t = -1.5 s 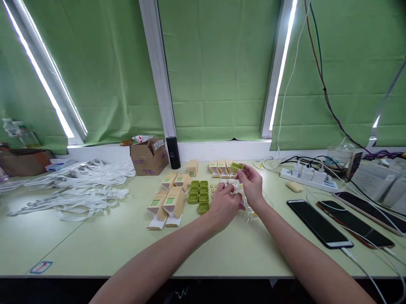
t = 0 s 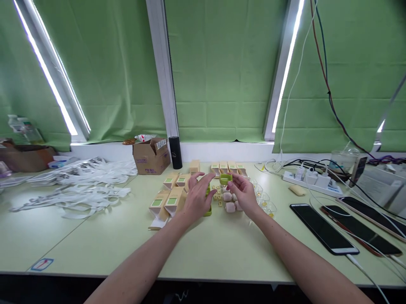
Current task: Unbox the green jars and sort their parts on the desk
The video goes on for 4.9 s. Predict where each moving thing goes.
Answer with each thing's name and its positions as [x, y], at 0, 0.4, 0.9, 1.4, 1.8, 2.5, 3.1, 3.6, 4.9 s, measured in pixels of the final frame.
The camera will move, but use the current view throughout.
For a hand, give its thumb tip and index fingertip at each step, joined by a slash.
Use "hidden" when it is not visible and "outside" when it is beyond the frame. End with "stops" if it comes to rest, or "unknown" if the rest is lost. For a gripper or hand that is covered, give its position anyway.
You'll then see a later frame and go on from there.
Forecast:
green square jar shell: [225, 179] [219, 183] [216, 182] [221, 186] [220, 186] [222, 188] [220, 190] [220, 191] [218, 188]
left hand: [214, 189]/[216, 176] [212, 189]/[215, 179] [211, 185]/[210, 180] [216, 188]/[215, 198] [216, 188]/[213, 185] [215, 189]/[216, 185] [213, 191]/[214, 191] [215, 192]/[214, 193] [220, 195]/[219, 181]
right hand: [227, 182]/[227, 174] [221, 188]/[225, 178] [219, 196]/[221, 179] [218, 194]/[219, 179] [218, 194]/[218, 179] [220, 195]/[219, 180] [218, 197]/[217, 183] [218, 198]/[217, 184] [226, 193]/[222, 184]

